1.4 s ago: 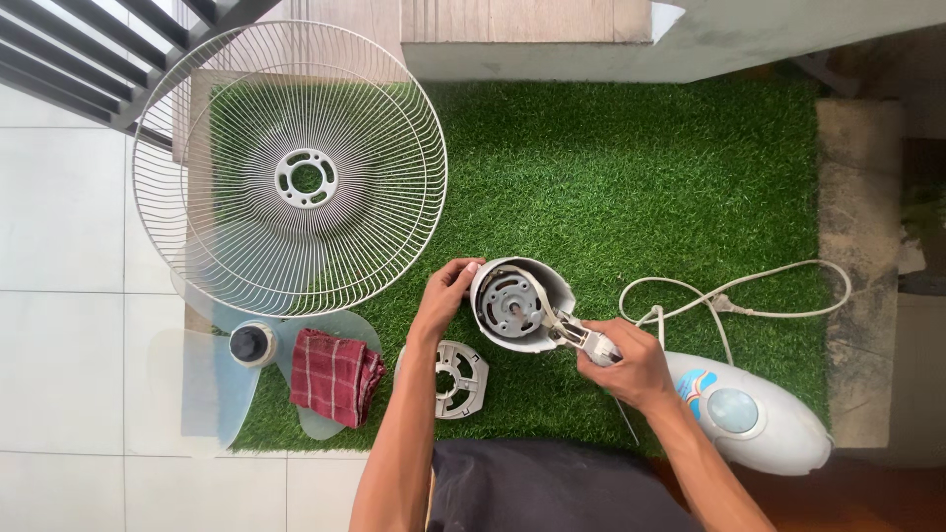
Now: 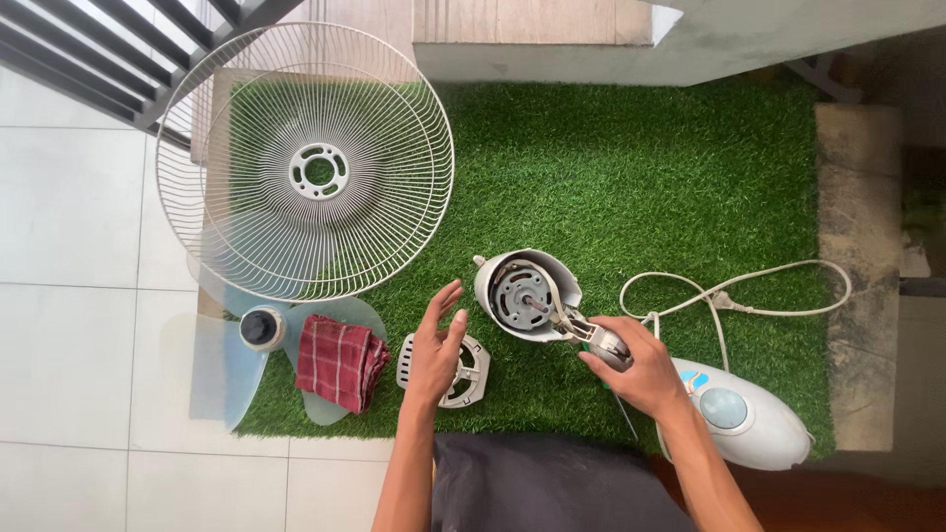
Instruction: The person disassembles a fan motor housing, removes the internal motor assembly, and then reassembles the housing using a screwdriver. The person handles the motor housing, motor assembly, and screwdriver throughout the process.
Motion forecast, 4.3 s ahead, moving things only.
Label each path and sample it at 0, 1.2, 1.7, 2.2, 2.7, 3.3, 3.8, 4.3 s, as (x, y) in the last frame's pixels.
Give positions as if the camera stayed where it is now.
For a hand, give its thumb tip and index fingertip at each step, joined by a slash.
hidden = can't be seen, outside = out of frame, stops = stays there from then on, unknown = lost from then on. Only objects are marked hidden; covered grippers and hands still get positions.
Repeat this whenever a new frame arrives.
white slotted motor cover: (448, 371) (451, 369) (493, 364) (523, 299) (525, 277) stops
left hand: (465, 315)/(457, 283) (467, 382)/(450, 354) (499, 386)/(480, 349) (529, 315)/(514, 274) (534, 293)/(519, 257) (538, 296)/(527, 259) (539, 293)/(523, 255) (515, 264)/(491, 236)
right hand: (583, 357)/(592, 320) (540, 340)/(540, 303) (537, 370)/(533, 362) (545, 392)/(532, 368) (598, 403)/(581, 388) (576, 269)/(565, 251) (560, 249)/(550, 235) (550, 244)/(530, 231)

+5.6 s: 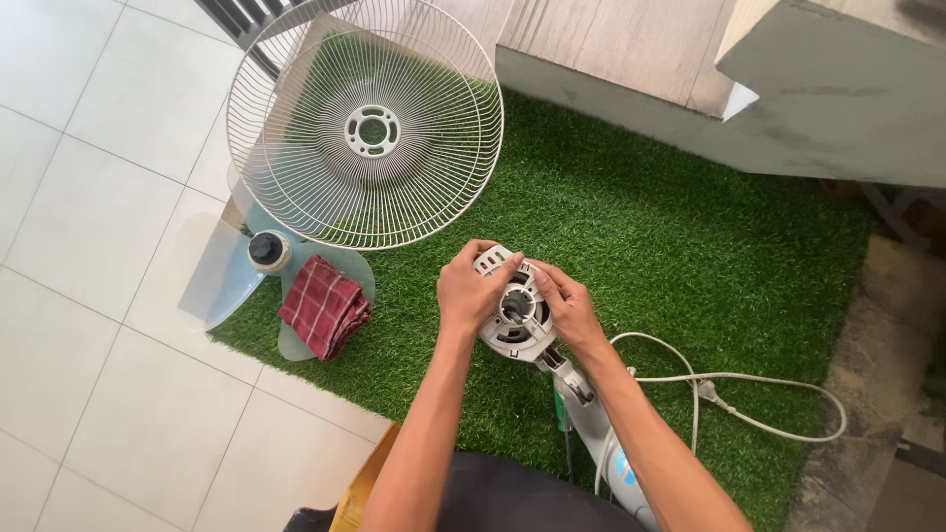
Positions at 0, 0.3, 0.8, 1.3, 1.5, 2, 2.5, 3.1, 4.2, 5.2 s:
white fan body with motor housing and cord: (582, 402) (580, 402) (586, 402) (585, 406) (586, 407) (584, 410) (577, 412) (559, 412) (580, 418) (580, 418)
left hand: (519, 257)/(497, 253) (495, 246)/(494, 255) (461, 258)/(474, 246) (454, 279)/(472, 262) (456, 276)/(471, 258) (516, 350)/(470, 295) (510, 349)/(471, 295) (491, 311)/(476, 279) (523, 421)/(524, 404) (514, 403)/(513, 384)
right hand: (537, 275)/(522, 265) (546, 274)/(523, 266) (555, 317)/(546, 277) (558, 323)/(549, 284) (556, 321)/(548, 282) (521, 358)/(546, 267) (522, 359)/(552, 269) (487, 337)/(532, 248) (615, 432)/(609, 404) (519, 419)/(519, 400)

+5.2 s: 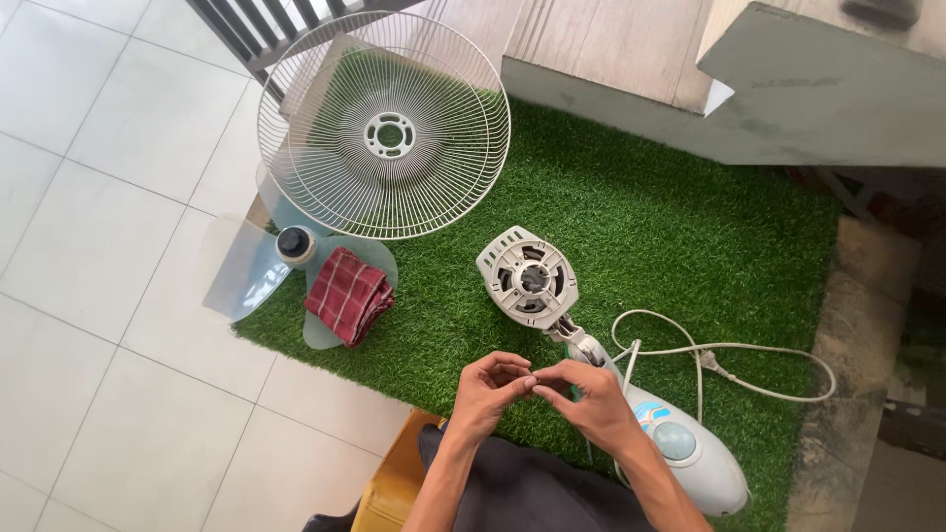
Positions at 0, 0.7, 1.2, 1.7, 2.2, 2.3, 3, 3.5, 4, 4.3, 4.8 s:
white fan body with motor housing and cord: (597, 364) (587, 373) (587, 360) (594, 339) (591, 349) (590, 347) (588, 343) (590, 344) (581, 353) stops
white slotted motor cover: (529, 278) (526, 282) (525, 292) (523, 289) (521, 289) (521, 288) (515, 290) (515, 294) (507, 300) (508, 301) (505, 309)
small metal screw: (532, 378) (563, 343) (562, 333) (553, 341) (569, 305) (568, 300) (558, 290) (556, 280) hidden hidden hidden
left hand: (530, 380)/(528, 364) (534, 305)/(536, 283) (518, 310)/(529, 296) (524, 299)/(530, 287) (527, 302)/(527, 289) (523, 302)/(528, 290) (522, 301)/(524, 291) (519, 306)/(525, 294) (521, 309)/(525, 296) (519, 311)/(524, 298) (514, 313)/(520, 304)
right hand: (538, 392)/(536, 375) (571, 348)/(566, 340) (567, 342)/(565, 331) (557, 354)/(558, 343) (572, 312)/(572, 303) (570, 308)/(571, 299) (563, 298)/(557, 288) (561, 285)/(555, 277) (525, 260)/(519, 255) (525, 261)/(518, 256) (513, 268)/(508, 261)

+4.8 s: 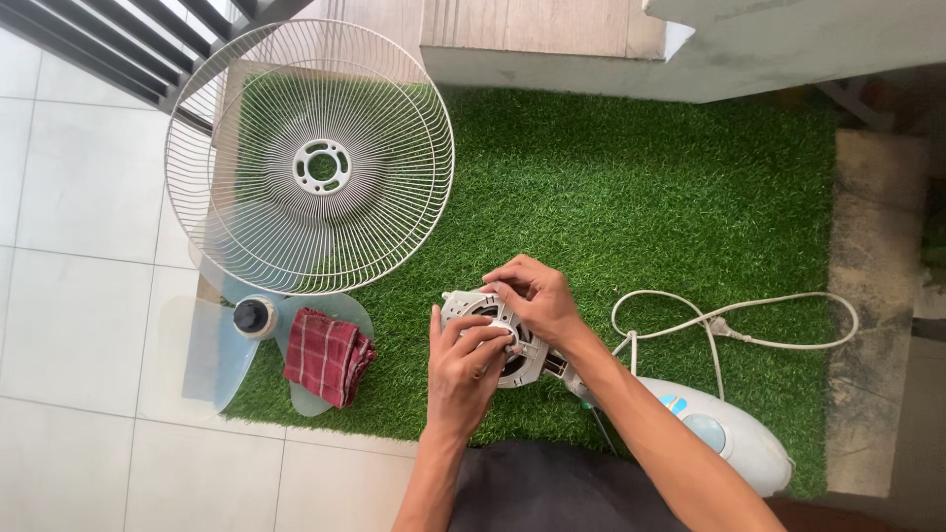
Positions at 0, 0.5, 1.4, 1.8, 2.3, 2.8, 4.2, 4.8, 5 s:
white fan body with motor housing and cord: (585, 392) (582, 390) (575, 384) (578, 383) (584, 379) (589, 374) (588, 371) stops
white slotted motor cover: (497, 337) (494, 340) (503, 291) (505, 289) (510, 292) (507, 291) (509, 286) stops
left hand: (506, 349)/(510, 339) (507, 353)/(511, 344) (511, 308)/(516, 294) (514, 305)/(520, 293) (519, 308)/(520, 295) (514, 302)/(514, 292) (514, 300)/(516, 291) (514, 293)/(511, 283) (513, 293)/(511, 284)
right hand: (495, 288)/(487, 282) (492, 289)/(482, 282) (541, 255)/(537, 244) (534, 255)/(531, 248) (542, 259)/(541, 246) (565, 274)/(560, 270) (572, 273)/(553, 261) (579, 308)/(564, 311) (583, 306)/(569, 308)

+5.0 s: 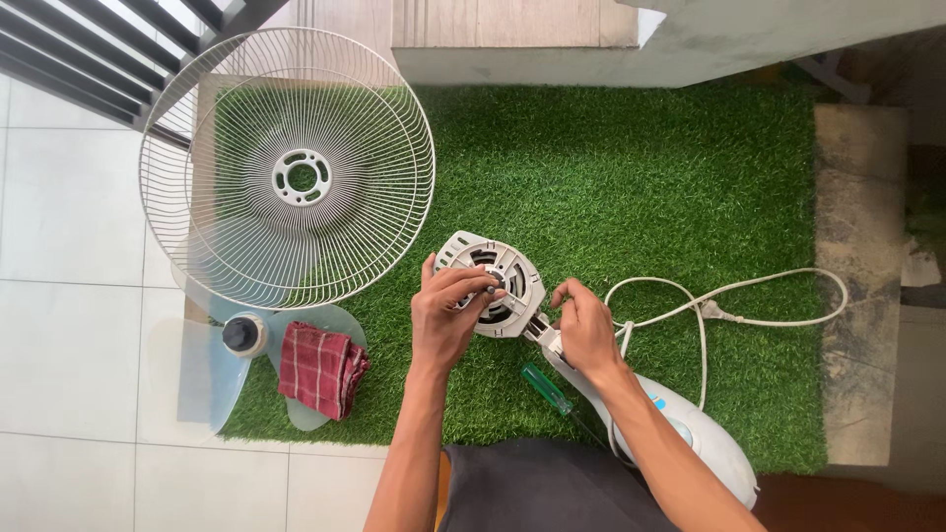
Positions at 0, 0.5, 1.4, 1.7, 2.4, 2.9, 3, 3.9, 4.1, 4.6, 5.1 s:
white fan body with motor housing and cord: (571, 366) (564, 373) (590, 365) (613, 396) (594, 428) (580, 422) (576, 424) (575, 432) (576, 431) (584, 427) (582, 422)
white slotted motor cover: (492, 284) (495, 282) (512, 272) (544, 295) (503, 349) (489, 356) (486, 357) (492, 359) (498, 355) stops
small metal screw: hidden hidden hidden hidden hidden (506, 310) (513, 317) (534, 314) stops
left hand: (498, 293)/(495, 284) (504, 290)/(503, 280) (509, 291)/(518, 284) (547, 334)/(551, 322) (510, 369)/(508, 362) (500, 373)/(501, 367) (502, 374)/(499, 368) (502, 384)/(498, 352) (509, 380)/(527, 346) (517, 373)/(516, 348) (512, 373)/(515, 358)
right hand: (570, 301)/(556, 304) (572, 304)/(557, 305) (578, 239)/(556, 238) (525, 221)/(515, 225) (531, 286)/(515, 289) (516, 315)/(515, 291) (517, 323)/(515, 307) (539, 320)/(537, 304) stops

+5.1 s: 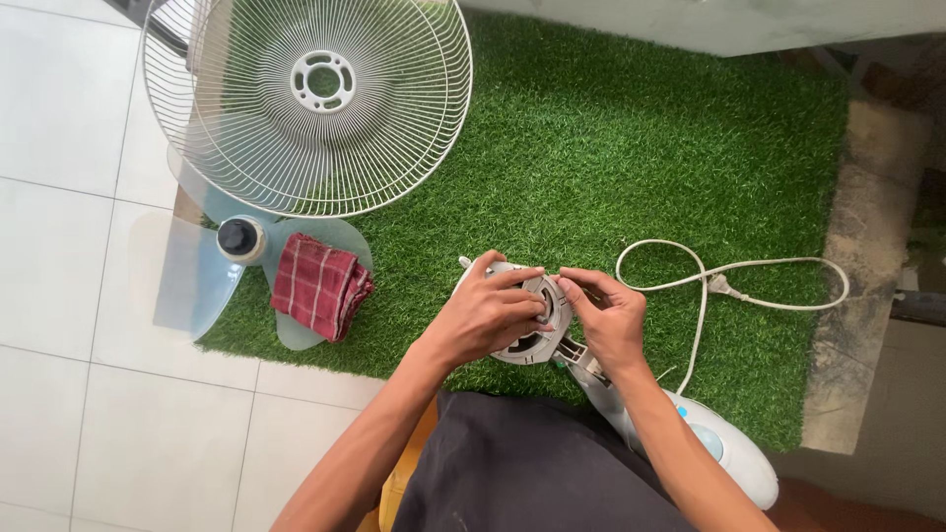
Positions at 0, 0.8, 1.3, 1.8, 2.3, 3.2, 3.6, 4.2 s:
white fan body with motor housing and cord: (600, 384) (615, 375) stops
small metal screw: (556, 278) (548, 353) hidden hidden hidden hidden hidden hidden
left hand: (533, 330)/(538, 314) (543, 330)/(541, 312) (538, 334)/(541, 313) (543, 333)/(544, 313) stops
right hand: (563, 287)/(562, 271) (551, 368)/(550, 351) (525, 368)/(524, 352) (523, 353)/(522, 341) (522, 351)/(515, 340) (527, 348)/(524, 347) (522, 345)/(530, 346) (525, 345)/(522, 342)

